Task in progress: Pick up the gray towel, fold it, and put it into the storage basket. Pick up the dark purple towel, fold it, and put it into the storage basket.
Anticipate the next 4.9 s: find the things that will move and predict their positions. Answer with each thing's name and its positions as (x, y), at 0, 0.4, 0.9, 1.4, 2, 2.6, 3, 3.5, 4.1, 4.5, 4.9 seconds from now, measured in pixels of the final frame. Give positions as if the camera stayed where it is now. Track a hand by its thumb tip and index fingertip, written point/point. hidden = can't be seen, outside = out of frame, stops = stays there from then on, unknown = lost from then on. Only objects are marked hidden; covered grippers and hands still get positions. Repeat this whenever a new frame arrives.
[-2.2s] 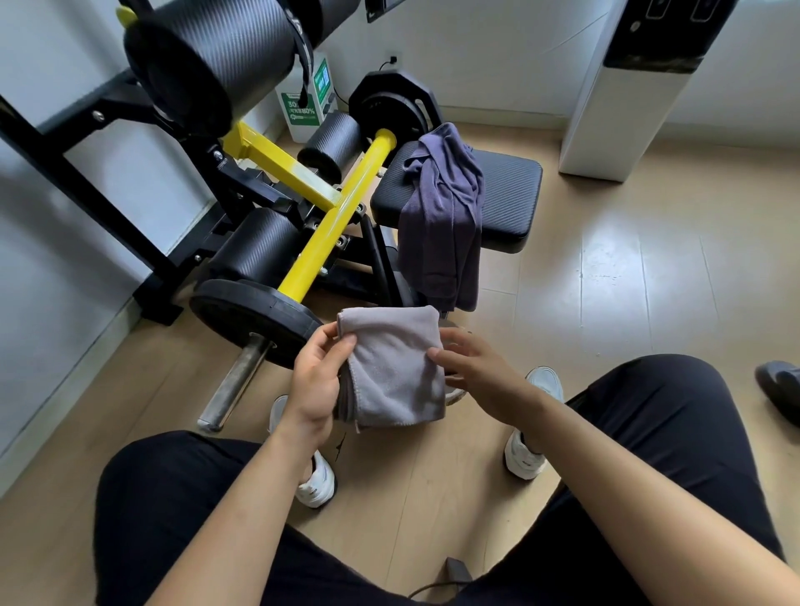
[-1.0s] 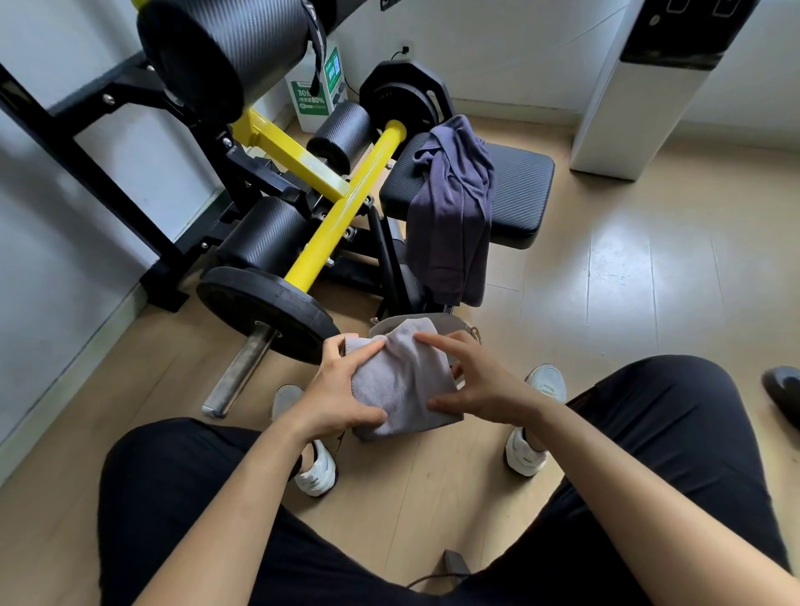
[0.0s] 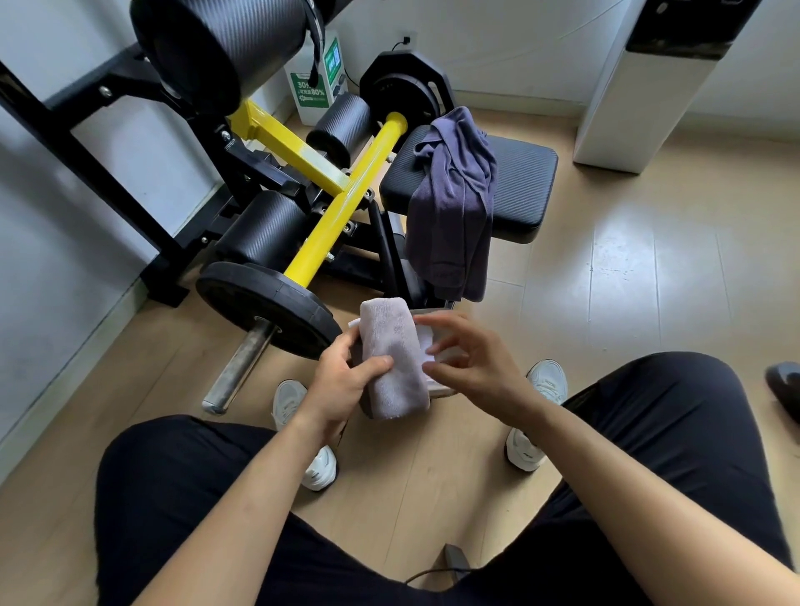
gray towel: (392, 357) (402, 358) (409, 363) (434, 353) (450, 341) stops
dark purple towel: (441, 212) (441, 212) (441, 212) (441, 212) (441, 212) (441, 212) (441, 212) (441, 212) (441, 212) (455, 178) (391, 180)
dark purple towel: (478, 225) (478, 225) (478, 225) (478, 225) (478, 225) (478, 225) (478, 225) (478, 225) (478, 225) (478, 225) (474, 190)
left hand: (393, 362)/(383, 327) (404, 360)/(376, 294) (402, 369)/(412, 335) (434, 373)/(433, 335) (448, 359)/(448, 332) (458, 368)/(453, 333) (460, 370)/(450, 331) (428, 301)/(427, 291) (441, 196)/(434, 202) (449, 198)/(439, 209) (353, 180)/(358, 186)
right hand: (425, 365)/(417, 319) (409, 389)/(412, 309) (411, 389)/(414, 316) (441, 372)/(438, 328) (476, 361)/(473, 330) (474, 361)/(472, 329) (468, 363)/(471, 332) (468, 305)/(466, 297) (481, 217)/(488, 183) (475, 214)/(476, 182) (474, 215)/(483, 178)

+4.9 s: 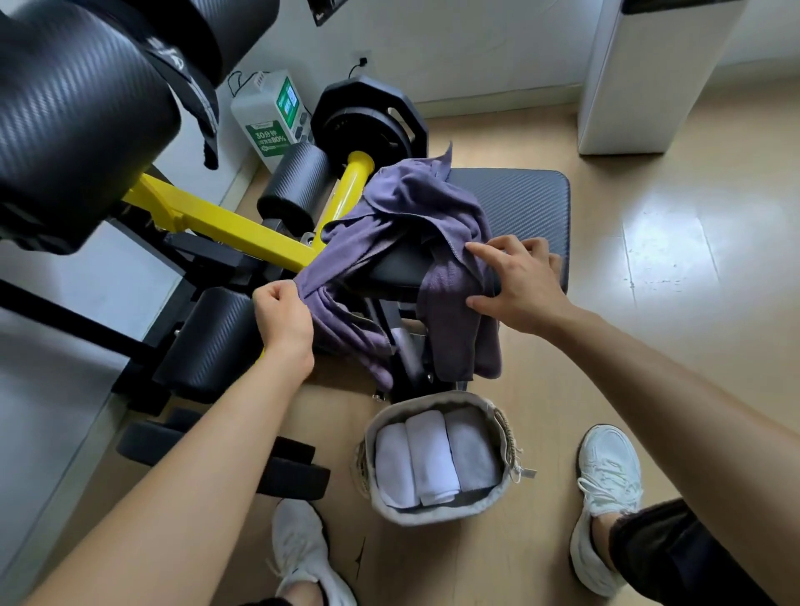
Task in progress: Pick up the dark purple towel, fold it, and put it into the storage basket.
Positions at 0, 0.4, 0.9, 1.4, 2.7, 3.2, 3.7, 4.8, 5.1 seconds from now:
dark purple towel: (335, 281) (292, 338) (352, 350) (361, 436) (363, 598) (397, 589) outside (347, 592) (365, 571)
dark purple towel: (458, 269) (455, 280) (451, 252) (454, 249) (461, 265) stops
left hand: (289, 283)/(296, 289) (278, 336)/(282, 330) (311, 333)/(328, 327) (314, 381)/(338, 385) outside/(321, 592) outside/(311, 587) outside (189, 572)/(217, 584) (212, 580)/(236, 576)
right hand: (467, 294)/(470, 238) (459, 299)/(469, 255) (486, 169)/(494, 162) (445, 329)/(450, 268) outside outside outside outside (477, 559)/(482, 570)

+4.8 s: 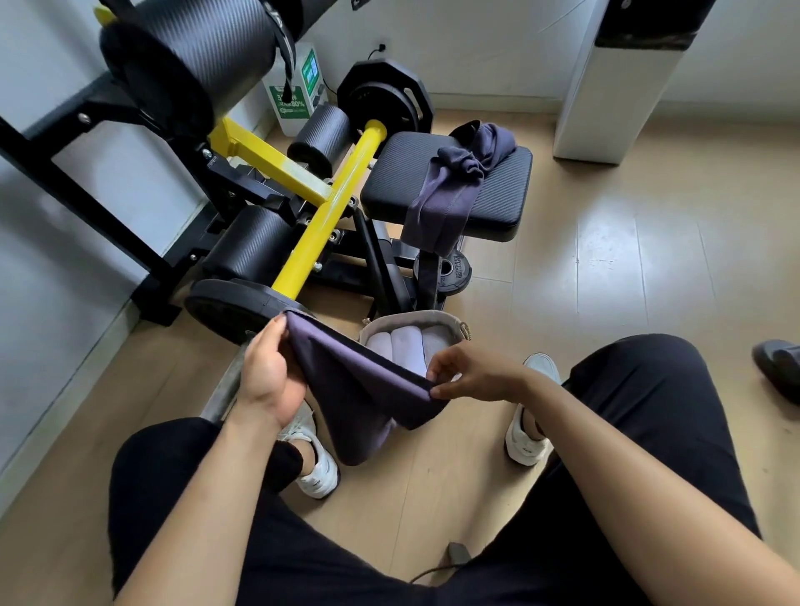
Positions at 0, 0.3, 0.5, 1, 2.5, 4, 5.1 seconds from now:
dark purple towel: (356, 385) (368, 375) (389, 370) (406, 413) (427, 350) (401, 395) (369, 404)
left hand: (285, 316)/(306, 316) (294, 327)/(310, 324) (337, 341)/(341, 339) (374, 372)/(375, 362) (349, 350)/(355, 358) (390, 354)/(395, 343) (330, 335)/(337, 335)
right hand: (435, 393)/(432, 388) (446, 333)/(448, 340) (435, 320)/(440, 320) (400, 358)/(403, 368) (508, 289)/(505, 295) (409, 351)/(392, 341) (402, 389)/(398, 385)

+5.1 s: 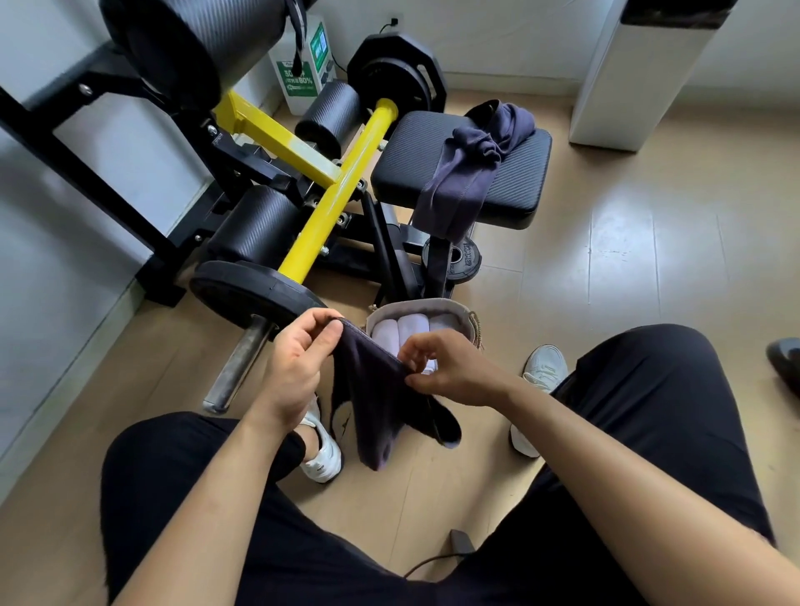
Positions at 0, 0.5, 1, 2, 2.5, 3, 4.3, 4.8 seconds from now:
dark purple towel: (379, 394) (355, 356) (374, 359) (397, 349) (411, 369) (402, 372) (430, 373) (404, 356)
left hand: (341, 322)/(347, 322) (258, 302)/(267, 301) (275, 317)/(281, 311) (306, 321)/(310, 322) (387, 340)/(388, 333) (394, 342)/(384, 335) (414, 355)/(409, 333) (386, 317)/(390, 318)
right hand: (412, 379)/(408, 374) (452, 359)/(444, 357) (475, 328)/(478, 322) (477, 294)/(479, 304) (418, 333)/(411, 330) (423, 356)/(393, 335) (423, 332)/(419, 327) (423, 365)/(428, 359)

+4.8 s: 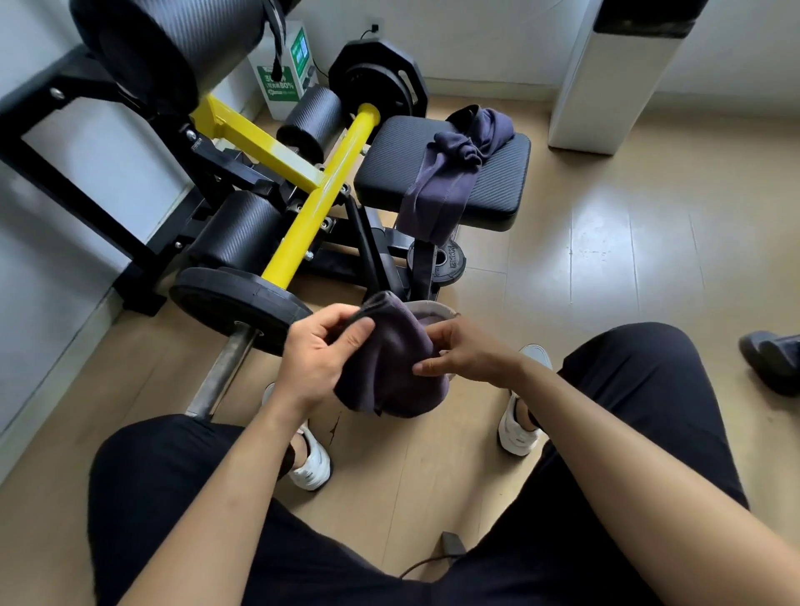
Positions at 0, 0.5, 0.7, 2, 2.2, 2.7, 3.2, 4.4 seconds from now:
dark purple towel: (390, 359) (355, 355) (354, 350) (393, 356) (384, 352) (376, 345) (392, 345) (381, 368)
left hand: (371, 321)/(375, 321) (264, 299)/(274, 307) (251, 313)/(259, 325) (383, 339)/(384, 324) (394, 343)/(380, 321) (345, 323)/(356, 308) (355, 330)/(362, 321) (356, 335)/(371, 333)
right hand: (409, 368)/(415, 362) (436, 385)/(445, 375) (445, 359)/(451, 354) (406, 332)/(396, 327) (404, 323)/(379, 317) (409, 322)/(409, 310) (418, 324)/(431, 289) (402, 363)/(393, 347)

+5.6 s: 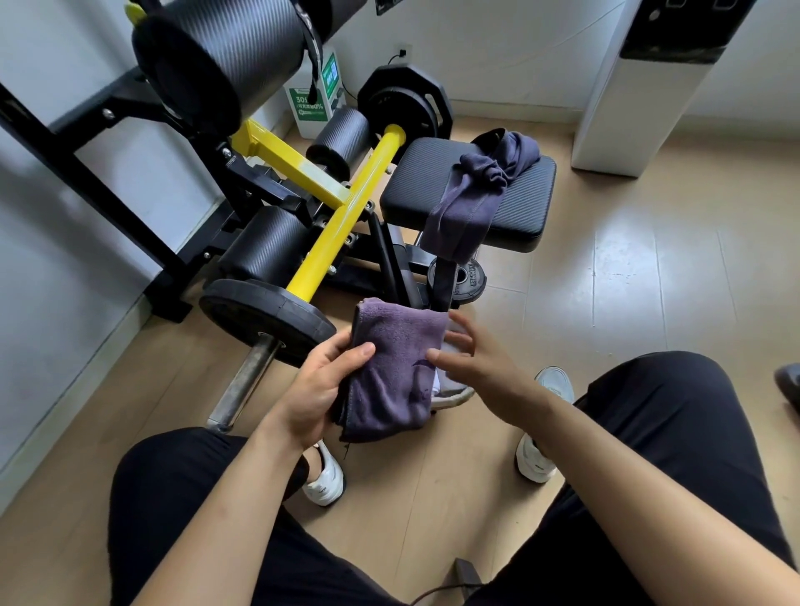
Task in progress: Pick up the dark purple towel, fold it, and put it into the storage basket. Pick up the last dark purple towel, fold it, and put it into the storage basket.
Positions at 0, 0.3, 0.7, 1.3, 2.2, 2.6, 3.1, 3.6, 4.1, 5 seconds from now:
dark purple towel: (391, 369) (395, 360) (394, 354) (413, 377) (433, 413) (415, 360) (398, 358) (398, 359) (398, 348) (398, 348)
left hand: (375, 347)/(387, 333) (358, 333)/(363, 327) (356, 340)/(334, 310) (407, 408)/(398, 332) (426, 420)/(416, 383) (390, 385)/(375, 372) (397, 396)/(361, 381) (393, 393)/(364, 375) (416, 336)/(417, 326) (452, 192)/(447, 200)
right hand: (425, 355)/(431, 319) (434, 343)/(420, 342) (438, 345)/(440, 296) (424, 406)/(420, 317) (434, 439)/(424, 367) (416, 379)/(418, 330) (394, 383)/(398, 334) (392, 380)/(394, 334) (447, 266)/(446, 250) (481, 238)/(481, 233)

